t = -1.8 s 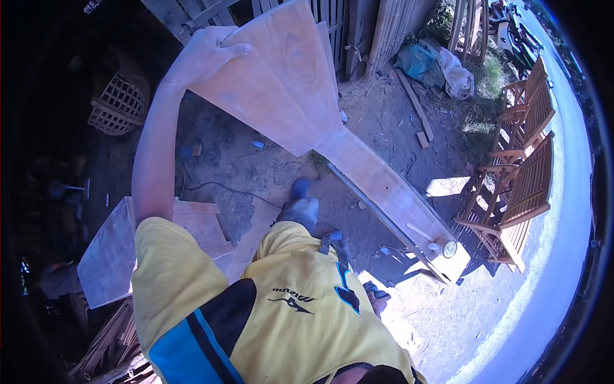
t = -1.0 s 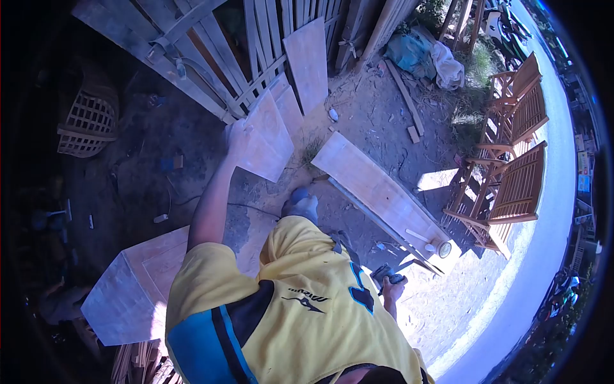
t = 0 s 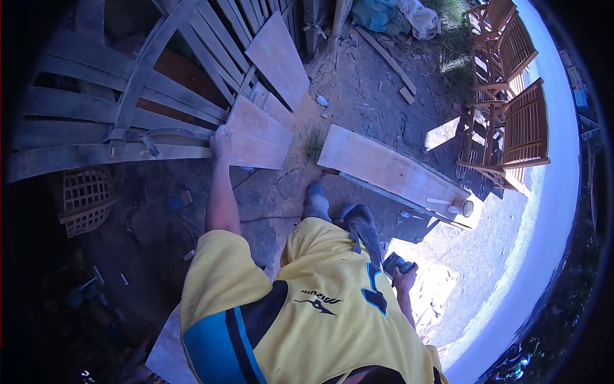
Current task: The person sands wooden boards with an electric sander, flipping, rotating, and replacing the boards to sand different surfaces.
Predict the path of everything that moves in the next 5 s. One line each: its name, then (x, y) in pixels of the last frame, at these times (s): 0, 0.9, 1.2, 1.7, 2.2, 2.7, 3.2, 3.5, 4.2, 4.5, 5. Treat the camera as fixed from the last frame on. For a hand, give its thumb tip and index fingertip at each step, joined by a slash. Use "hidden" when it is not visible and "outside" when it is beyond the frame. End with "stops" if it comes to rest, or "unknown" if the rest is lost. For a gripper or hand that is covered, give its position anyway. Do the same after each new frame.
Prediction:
blue electric palm sander: (396, 266) (427, 176) (425, 176) (418, 185) stops
left hand: (231, 130)/(226, 127) (294, 269)/(287, 260) (296, 264)/(288, 257) (304, 262)/(302, 262) (196, 294)/(194, 294) (168, 323)/(165, 332) (170, 320)/(166, 333) (170, 322)/(163, 333) (111, 205)/(115, 203) (122, 171)/(125, 171) (121, 140)/(124, 140)
right hand: (394, 268)/(416, 262) (418, 179)/(433, 174) (419, 181)/(434, 176) (424, 170)/(434, 165) (313, 169)/(318, 172) (248, 203)/(253, 199) (176, 179)/(179, 174) (163, 172)/(167, 167) (158, 163)/(168, 159) (199, 185)/(203, 193) (192, 86)/(205, 87)

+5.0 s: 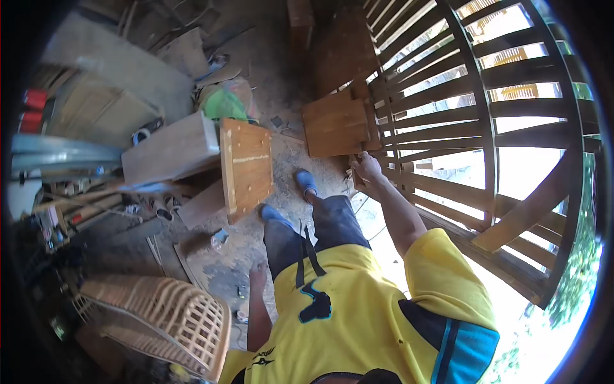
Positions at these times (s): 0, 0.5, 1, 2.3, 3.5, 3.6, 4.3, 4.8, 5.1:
notched orange-brown wooden board: (336, 125) (334, 125) (332, 126) (339, 235) (340, 284) (349, 284) (448, 277) (478, 262) (487, 249)
left hand: (265, 260)/(263, 257) (243, 290)/(244, 292) (241, 255)/(243, 259) (229, 250)/(230, 247) (390, 265)/(390, 259) (403, 277)/(404, 271) (473, 276)/(479, 264) (504, 271)/(508, 264) (514, 268)/(517, 260)
right hand: (353, 162)/(361, 156) (350, 128)/(366, 123) (348, 127)/(369, 123) (341, 271)/(341, 266) (338, 311)/(333, 311) (350, 311)/(345, 311) (468, 307)/(470, 304) (497, 299)/(501, 295) (507, 284)/(513, 280)

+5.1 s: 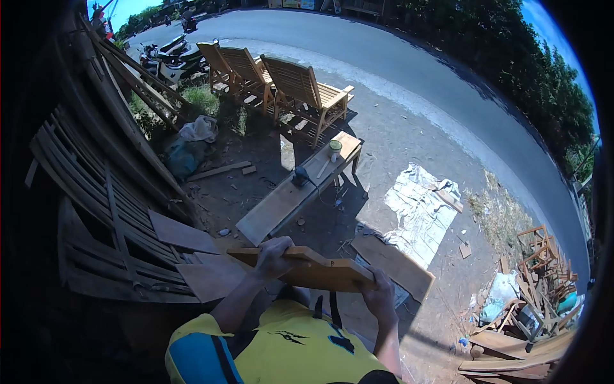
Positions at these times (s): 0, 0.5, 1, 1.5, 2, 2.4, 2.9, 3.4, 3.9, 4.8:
notched orange-brown wooden board: (309, 270) (280, 194) (258, 173) (261, 173) (271, 164) (271, 160) (273, 170) (278, 169) (276, 150) (281, 142)
left hand: (309, 264)/(290, 253) (281, 192)/(262, 193) (246, 178)/(236, 191) (252, 175)/(245, 193) (260, 162)/(252, 176) (261, 161)/(253, 176) (263, 171)/(256, 186) (271, 169)/(260, 181) (261, 149)/(253, 163) (267, 142)/(257, 153)
right hand: (358, 283)/(365, 267) (339, 214)/(351, 203) (310, 163)/(312, 167) (361, 40)/(380, 30) (366, 42)/(381, 27) (362, 43)/(376, 31) (365, 45)/(379, 35) (382, 43)/(399, 38) (349, 63)/(343, 56) (302, 120)/(300, 115)

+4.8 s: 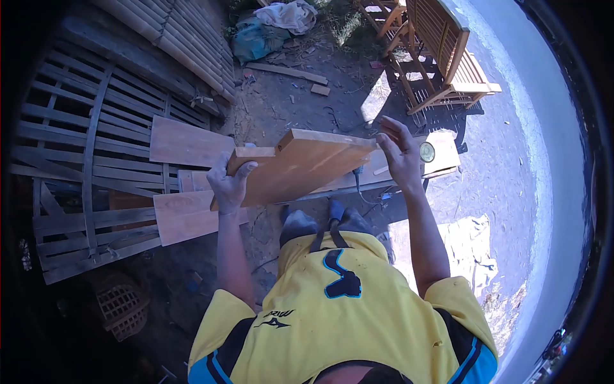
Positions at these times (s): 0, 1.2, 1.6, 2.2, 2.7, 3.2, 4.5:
blue electric palm sander: (358, 170) (358, 170) (358, 170) (358, 170) (358, 170) (352, 162) (369, 197)
notched orange-brown wooden board: (296, 168) (282, 169) (285, 169) (287, 171) (282, 171) (280, 173) (313, 171)
thin flat wooden stick: (381, 170) (395, 158) (390, 163) stops
left hand: (261, 164)/(244, 164) (220, 179)/(211, 180) (227, 183)/(217, 185) (225, 186)/(216, 187) (224, 200)/(217, 200) (244, 214)/(242, 212) (289, 215)/(288, 216)
right hand: (377, 136)/(384, 119) (387, 169)/(393, 169) (422, 146)/(431, 147) (421, 139)/(426, 140) (411, 145)/(424, 135) (347, 164)/(356, 146) (359, 194)/(374, 181)

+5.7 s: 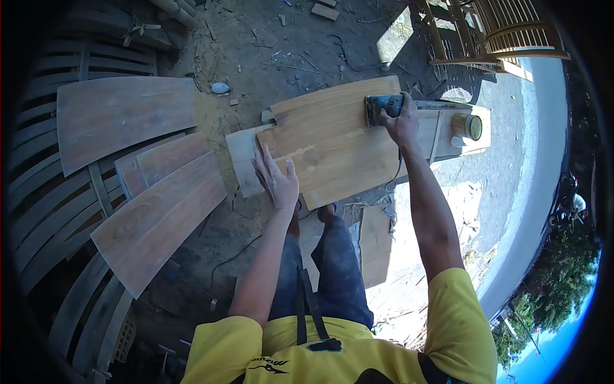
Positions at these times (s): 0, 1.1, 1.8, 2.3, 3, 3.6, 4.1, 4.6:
blue electric palm sander: (385, 108) (362, 79) (292, 101) (353, 81) (291, 106) (395, 75) (291, 119) (387, 100)
right hand: (382, 109)/(402, 90) (365, 89)/(383, 62) (286, 116)/(302, 80) (353, 86)/(372, 61) (285, 123)/(298, 86) (394, 75)/(415, 57) (291, 137)/(301, 99) (388, 104)/(409, 84)

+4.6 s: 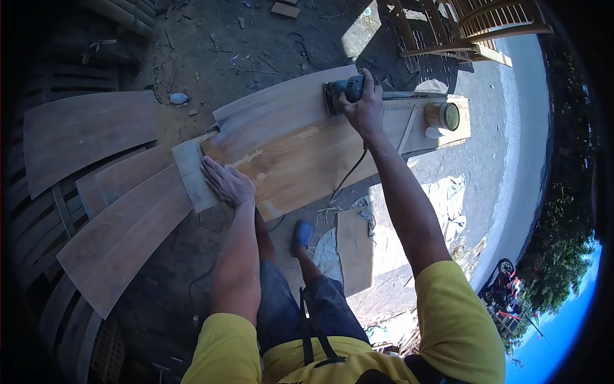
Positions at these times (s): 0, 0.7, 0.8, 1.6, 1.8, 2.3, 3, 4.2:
blue electric palm sander: (345, 92) (216, 148) (202, 156) (213, 138) (195, 152) (286, 107) (290, 115) (320, 143)
left hand: (226, 165)/(205, 158) (273, 270)/(253, 257) (280, 290)/(258, 272) (278, 282)/(250, 273) (273, 278)/(246, 271) (270, 275)/(245, 269) (269, 275)/(246, 270) (328, 152)/(323, 128)
right hand: (341, 95)/(365, 69) (215, 161)/(223, 120) (204, 168)/(203, 128) (207, 155)/(215, 112) (197, 172)/(193, 129) (281, 117)/(299, 81) (285, 116)/(311, 84) (329, 234)/(334, 222)

